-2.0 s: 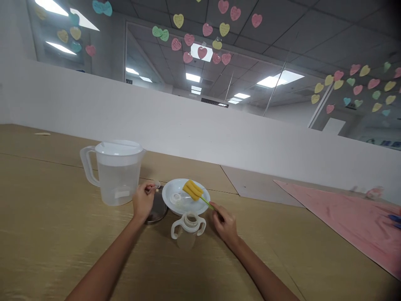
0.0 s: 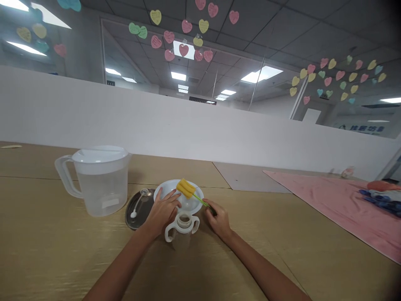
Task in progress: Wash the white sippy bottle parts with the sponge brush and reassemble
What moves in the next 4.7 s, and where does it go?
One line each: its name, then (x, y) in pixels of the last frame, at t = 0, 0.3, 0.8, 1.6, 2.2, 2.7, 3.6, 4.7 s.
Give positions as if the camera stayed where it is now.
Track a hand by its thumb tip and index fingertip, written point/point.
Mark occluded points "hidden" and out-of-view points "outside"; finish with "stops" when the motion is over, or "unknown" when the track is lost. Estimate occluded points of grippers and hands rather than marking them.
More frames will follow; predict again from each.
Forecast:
yellow sponge brush with green handle: (190, 191) (190, 191) (194, 188) (193, 188) (201, 185) (189, 195) (194, 188) (193, 189)
clear dome bottle cap: (179, 201) (179, 201) (179, 201) (179, 201) (184, 196) (177, 193) (158, 191) (145, 198)
left hand: (174, 206)/(181, 209) (177, 208)/(186, 208) (181, 206)/(176, 206) (181, 207)/(177, 201) (185, 196)/(184, 187) (170, 194)/(173, 184) (162, 194)/(158, 182) (166, 206)/(174, 201)
right hand: (209, 209)/(202, 201) (210, 209)/(203, 201) (211, 207)/(205, 200) (210, 208)/(205, 200) (214, 204)/(209, 198) (210, 210)/(204, 204) (212, 209)/(206, 198) (212, 207)/(205, 200)

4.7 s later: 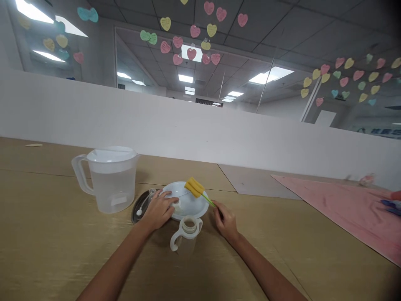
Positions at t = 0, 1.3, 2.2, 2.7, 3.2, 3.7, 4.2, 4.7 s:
yellow sponge brush with green handle: (199, 191) (193, 204) (198, 193) (196, 193) stops
white screw collar ring: (175, 205) (182, 198) (154, 197) (156, 197) (157, 199) (157, 202) (169, 204) (178, 203)
left hand: (172, 206)/(179, 201) (181, 200)/(183, 193) (156, 196)/(159, 200) (155, 204)/(161, 194) (159, 202)/(161, 194) (158, 203)/(157, 203) (169, 200)/(174, 201) (177, 208)/(184, 201)
right hand: (217, 210)/(210, 202) (215, 217)/(208, 209) (217, 211)/(212, 204) stops

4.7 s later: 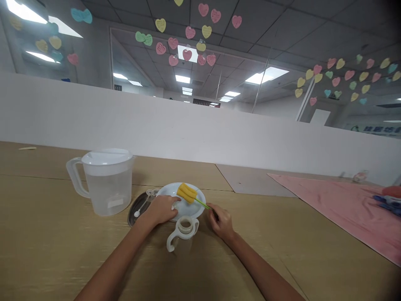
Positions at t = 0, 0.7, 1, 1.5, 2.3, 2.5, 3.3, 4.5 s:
white screw collar ring: (175, 205) (167, 201) (163, 200) (153, 204) (150, 201) (148, 198) (150, 199) (152, 203)
left hand: (173, 209)/(181, 202) (171, 198)/(174, 195) (170, 196)/(169, 189) (148, 207)/(155, 203) (150, 202)/(154, 196) (150, 195)/(151, 194) (153, 197)/(151, 190) (156, 204)/(157, 194)

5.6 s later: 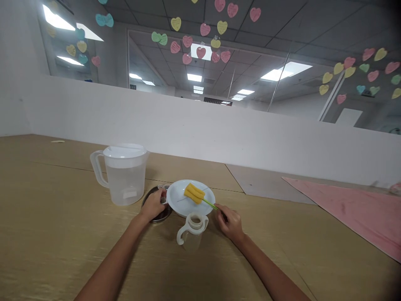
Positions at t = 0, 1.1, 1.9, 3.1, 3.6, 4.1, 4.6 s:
yellow sponge brush with green handle: (199, 196) (199, 196) (199, 196) (207, 192) (195, 207) (184, 205) (215, 183)
clear sippy bottle with white handles: (193, 232) (193, 232) (197, 235) (170, 199) (167, 197) (185, 206) (158, 188)
white screw collar ring: (164, 198) (162, 200) (158, 205) stops
left hand: (165, 204)/(168, 197) (162, 202)/(166, 192) (201, 248)/(204, 219) (178, 204)/(170, 189) (175, 204)/(180, 193) (185, 213)/(196, 211) (167, 196)/(173, 185)
right hand: (220, 212)/(214, 206) (220, 212)/(214, 206) (220, 213)/(214, 207) (222, 213)/(218, 203) (221, 218)/(212, 210) (212, 222)/(205, 213) (230, 205)/(225, 196)

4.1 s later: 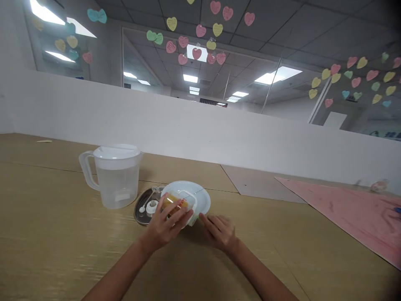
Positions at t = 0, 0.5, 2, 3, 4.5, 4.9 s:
yellow sponge brush with green handle: (179, 207) (210, 184) (210, 212) stops
clear sippy bottle with white handles: (180, 207) (152, 190) (194, 236) stops
clear nipple with weighted straw: (148, 197) hidden (155, 191) (182, 196) (182, 215) (178, 204)
thin wire straw brush: (196, 192) (196, 192) (196, 192) (196, 192) (188, 195) (181, 184)
left hand: (180, 215)/(191, 213) (161, 198)/(168, 186) (157, 194)/(156, 191) (175, 210)/(180, 195) (182, 213)/(179, 215) (172, 206)/(179, 200)
right hand: (207, 223)/(200, 214) (225, 205)/(220, 197) (213, 208)/(209, 208) (213, 208)/(209, 208) (204, 188)/(202, 186) (191, 178)/(189, 173)

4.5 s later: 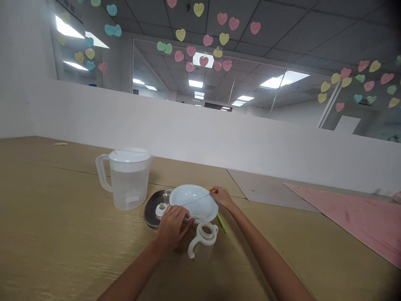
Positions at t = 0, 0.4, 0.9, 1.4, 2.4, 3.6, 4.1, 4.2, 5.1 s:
clear nipple with weighted straw: (192, 219) (188, 208) (186, 207) (187, 208) (181, 206) (184, 207) stops
thin wire straw brush: (198, 199) (192, 188) (199, 201) (195, 199) (193, 185) (188, 188) (185, 197) (186, 199) (187, 204)
left hand: (192, 217)/(188, 219) (182, 210)/(189, 204) (183, 210)/(186, 213) (183, 210)/(185, 216) (181, 208)/(183, 212) (186, 210)/(186, 216) stops
right hand: (212, 193)/(209, 191) (200, 182)/(197, 177) (203, 198)/(201, 201) (195, 200)/(190, 200) (192, 192)/(182, 194) (190, 188)/(184, 169) (188, 191)/(178, 186) (188, 191)/(179, 189) (186, 198)/(181, 201)

